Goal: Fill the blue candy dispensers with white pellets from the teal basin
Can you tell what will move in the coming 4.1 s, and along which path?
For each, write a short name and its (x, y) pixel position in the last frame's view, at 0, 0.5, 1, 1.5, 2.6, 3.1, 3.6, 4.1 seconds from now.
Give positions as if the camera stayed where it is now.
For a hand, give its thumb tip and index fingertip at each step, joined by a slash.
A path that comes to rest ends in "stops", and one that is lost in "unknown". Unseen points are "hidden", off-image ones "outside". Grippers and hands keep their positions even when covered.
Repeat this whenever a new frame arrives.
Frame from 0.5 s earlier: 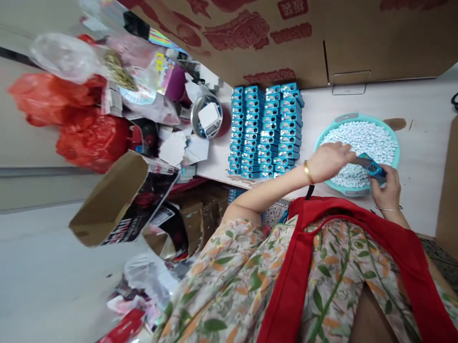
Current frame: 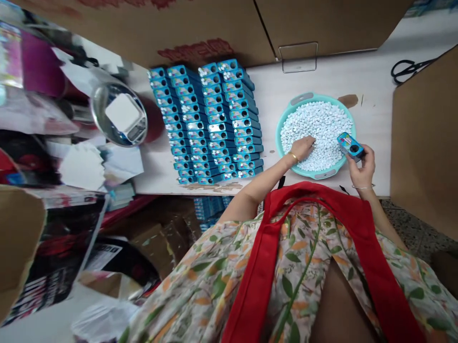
narrow metal scoop: (313, 144) (316, 144) (323, 146) (312, 145) (311, 133) (316, 147) (320, 148) (299, 140)
blue candy dispenser: (351, 147) (339, 145) (328, 146) (348, 146) (333, 146) (354, 146) (332, 146) (336, 147)
left hand: (312, 148)/(314, 143) (306, 148)/(307, 143) (314, 146)/(312, 148) (308, 149)/(312, 145) (295, 138)/(298, 136) (309, 149)/(311, 144) (308, 149)/(309, 147) (291, 145)/(293, 143)
right hand: (347, 157)/(356, 147) (343, 158)/(343, 144) (333, 157)/(333, 143) (347, 157)/(353, 144) (336, 157)/(336, 143) (351, 157)/(359, 144) (335, 156)/(335, 144) (339, 158)/(341, 145)

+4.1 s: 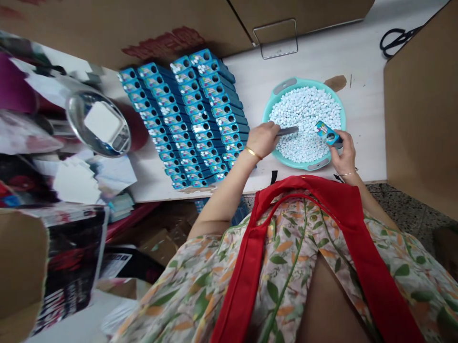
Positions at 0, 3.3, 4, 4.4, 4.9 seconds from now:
narrow metal scoop: (288, 131) (293, 128) (307, 132) stops
blue candy dispenser: (328, 134) (237, 62) stops
blue candy dispenser: hidden (361, 180) (351, 141) (324, 136) (320, 136)
left hand: (280, 137)/(282, 134) (287, 134)/(290, 133) (295, 137)/(296, 130) (292, 140)/(295, 136) (295, 133)/(295, 133)
right hand: (331, 146)/(332, 131) (369, 161)/(354, 163) (345, 148)/(353, 135) (324, 144)/(323, 130) (324, 145)/(321, 131)

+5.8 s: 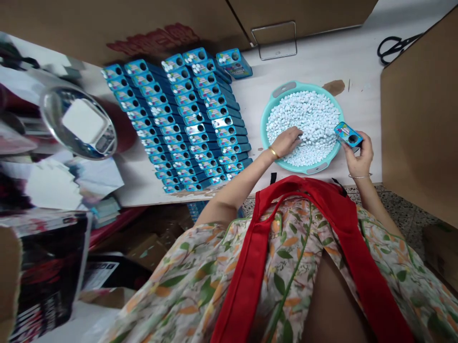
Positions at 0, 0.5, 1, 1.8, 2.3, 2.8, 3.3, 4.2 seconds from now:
narrow metal scoop: (308, 137) (313, 138) (298, 126) (309, 141) (311, 138) (285, 128) (303, 137) (310, 139)
blue candy dispenser: (348, 135) (325, 136) (327, 136) (344, 136) (320, 137) (335, 136) (348, 136) (317, 139)
left hand: (299, 140)/(303, 136) (299, 138)/(301, 136) (279, 133)/(283, 129) (295, 145)/(297, 140) (297, 137)/(298, 140) (272, 133)/(276, 131) (299, 140)/(302, 135) (297, 138)/(295, 140)
right hand: (343, 145)/(352, 132) (327, 146)/(327, 131) (328, 146)/(330, 132) (339, 146)/(346, 132) (322, 147)/(321, 132) (333, 145)/(338, 131) (342, 146)/(352, 132) (317, 147)/(317, 133)

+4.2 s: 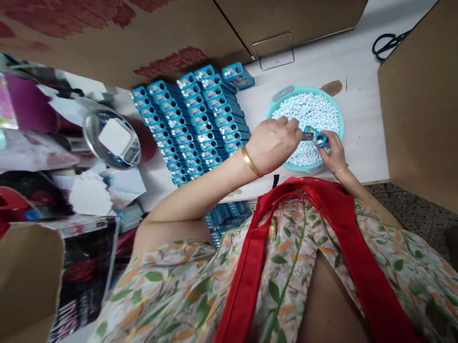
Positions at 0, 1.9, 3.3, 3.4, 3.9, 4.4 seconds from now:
narrow metal scoop: (306, 136) (286, 153) (313, 146) (313, 146) (295, 135) (311, 139)
blue candy dispenser: (317, 138) (244, 92) stops
blue candy dispenser: hidden (430, 107) (330, 145) (329, 145) (347, 144) (351, 148)
left hand: (293, 136)/(293, 139) (278, 157)/(280, 157) (302, 145)/(300, 148) (304, 144)/(302, 148) (289, 138)/(291, 137) (302, 144)/(304, 139)
right hand: (317, 145)/(316, 132) (429, 131)/(422, 110) (340, 137)/(332, 137) (339, 136)/(332, 135) (356, 138)/(349, 135) (358, 142)/(349, 142)

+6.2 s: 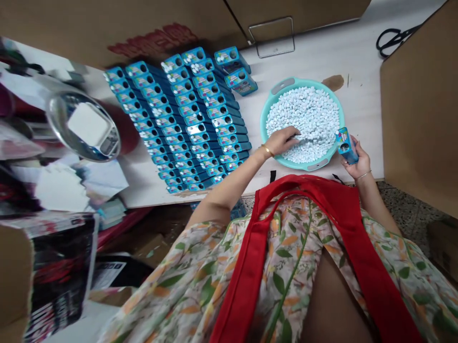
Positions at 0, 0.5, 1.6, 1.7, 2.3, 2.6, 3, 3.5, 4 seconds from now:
narrow metal scoop: (310, 138) (309, 144) (309, 140) (304, 140) (311, 146) (288, 132) (311, 140) (309, 145) (295, 136)
blue candy dispenser: (346, 146) (327, 142) (343, 144) (341, 144) (323, 142) (338, 141) (346, 144) (324, 141) (316, 139)
left hand: (298, 141)/(300, 137) (297, 143)/(299, 144) (298, 144)/(300, 139) (294, 144)/(295, 138) (297, 141)/(298, 147) (280, 136)/(283, 132) (300, 144)/(302, 140) (294, 144)/(295, 144) (282, 144)/(290, 129)
right hand: (356, 139)/(346, 136) (337, 135)/(327, 130) (353, 137)/(342, 133) (351, 137)/(341, 133) (333, 133)/(324, 129) (347, 132)/(336, 128) (355, 138)/(345, 133) (333, 132)/(323, 128) (320, 131)/(313, 128)

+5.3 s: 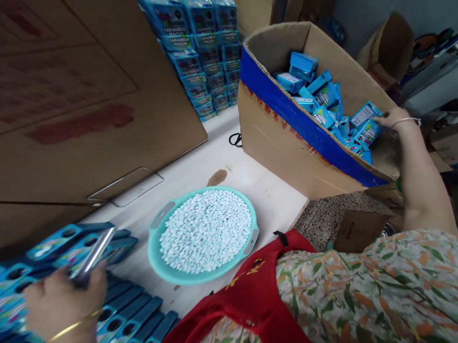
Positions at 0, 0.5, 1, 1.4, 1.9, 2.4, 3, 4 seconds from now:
narrow metal scoop: hidden (215, 231) (220, 245) (227, 227) (224, 226) (222, 231) (194, 235) (218, 227)
blue candy dispenser: hidden hidden (273, 160) (261, 195) (257, 199) (237, 216) (244, 205) (233, 211)

